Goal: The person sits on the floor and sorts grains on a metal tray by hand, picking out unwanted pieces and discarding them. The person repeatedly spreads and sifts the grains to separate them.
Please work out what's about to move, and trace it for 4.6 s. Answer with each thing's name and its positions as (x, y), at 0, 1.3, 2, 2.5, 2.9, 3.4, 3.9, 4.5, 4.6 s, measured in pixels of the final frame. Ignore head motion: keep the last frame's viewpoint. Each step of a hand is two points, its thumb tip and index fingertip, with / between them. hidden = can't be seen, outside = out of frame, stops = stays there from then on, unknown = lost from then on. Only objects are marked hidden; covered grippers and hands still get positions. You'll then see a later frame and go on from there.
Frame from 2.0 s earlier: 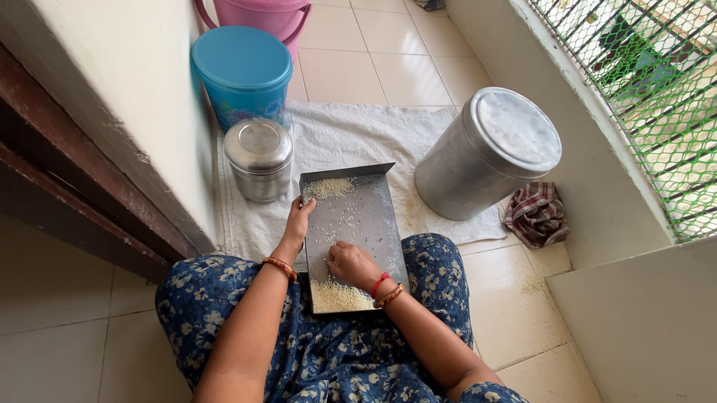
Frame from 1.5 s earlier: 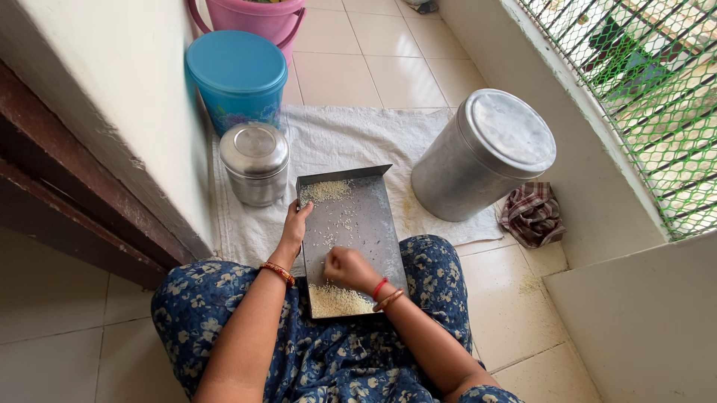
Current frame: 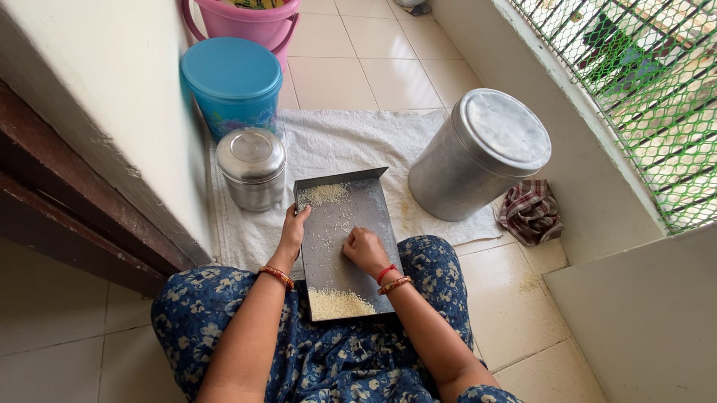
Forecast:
right hand: (346, 243)/(352, 244) (340, 268)/(341, 266) (328, 267)/(332, 265) (333, 267)/(334, 265) (330, 267)/(333, 265) (327, 269)/(331, 266) (481, 235)/(483, 236) (336, 271)/(332, 274) (332, 243)/(328, 242)

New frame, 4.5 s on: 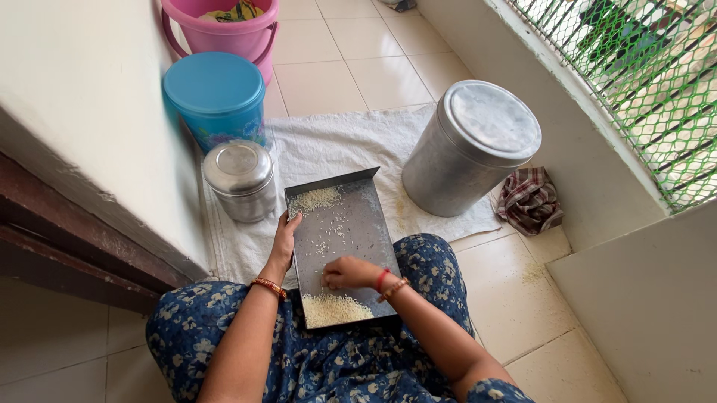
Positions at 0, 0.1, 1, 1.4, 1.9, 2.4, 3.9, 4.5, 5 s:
right hand: (327, 277)/(324, 280) (322, 249)/(318, 248) (347, 223)/(349, 247) (327, 174)/(322, 186) (340, 207)/(331, 204) (332, 209)/(332, 207) (336, 246)/(334, 245) (343, 236)/(342, 234) (325, 225)/(327, 223)

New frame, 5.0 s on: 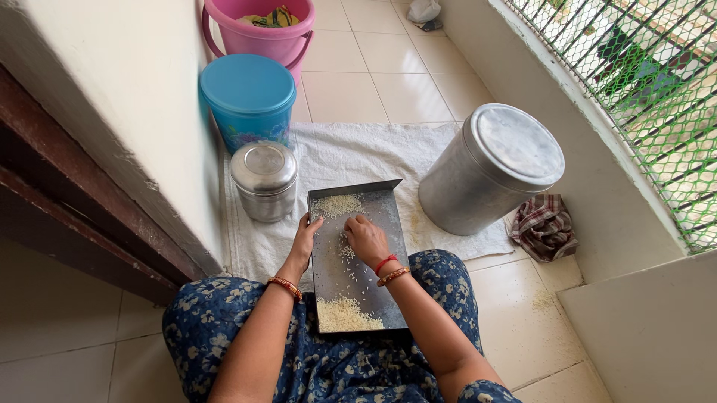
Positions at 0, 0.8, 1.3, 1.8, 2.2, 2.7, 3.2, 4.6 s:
right hand: (347, 231)/(348, 229) (343, 237)/(345, 236) (342, 241)/(347, 239) (343, 241)/(347, 241) (340, 237)/(347, 237) (335, 250)/(337, 247) (345, 227)/(346, 231) (356, 208)/(355, 209)

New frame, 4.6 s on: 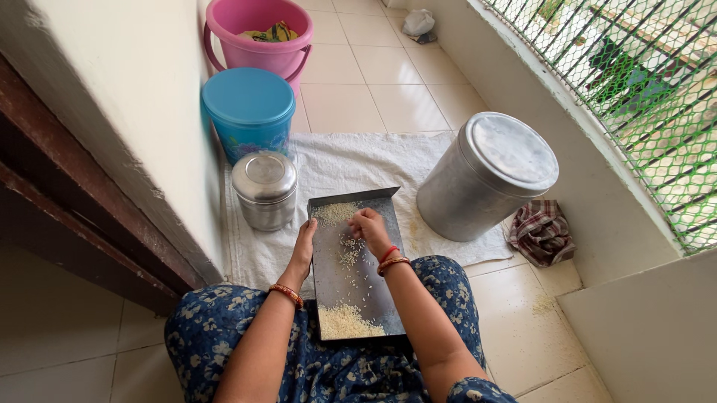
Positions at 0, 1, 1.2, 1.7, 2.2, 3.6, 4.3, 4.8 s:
right hand: (355, 215)/(354, 217) (362, 228)/(367, 227) (368, 220)/(368, 222) (363, 237)/(366, 234) (359, 238)/(363, 238) (349, 234)/(353, 234) stops

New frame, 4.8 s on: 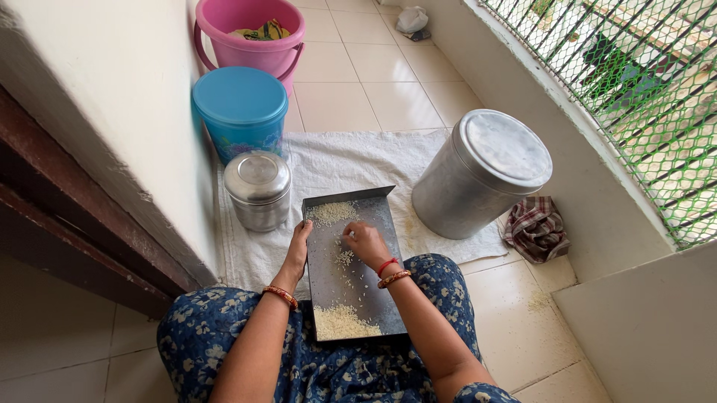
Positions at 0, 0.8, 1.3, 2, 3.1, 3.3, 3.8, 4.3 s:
left hand: (309, 222)/(311, 221) (316, 238)/(311, 221) (315, 247)/(310, 221) stops
right hand: (344, 237)/(347, 234) (362, 221)/(362, 220) (347, 234)/(350, 231) (342, 239)/(336, 240) (350, 242)/(348, 240) (358, 240)/(355, 236) (365, 235)/(364, 230) (357, 238)/(361, 237)

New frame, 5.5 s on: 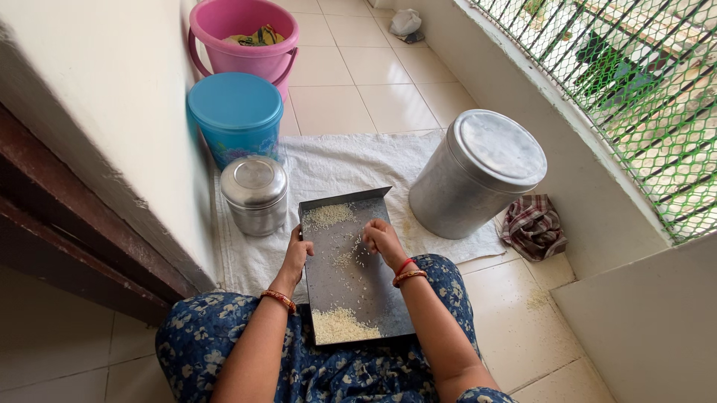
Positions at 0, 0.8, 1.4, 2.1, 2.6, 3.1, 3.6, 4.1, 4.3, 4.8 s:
right hand: (366, 228)/(365, 230) (364, 242)/(362, 238) (362, 255)/(364, 253) (356, 249)/(354, 244) (357, 249)/(355, 245) (358, 241)/(359, 242) (353, 252)/(356, 250) (349, 249)/(348, 246) (346, 254)/(348, 252) (342, 258)/(345, 254)

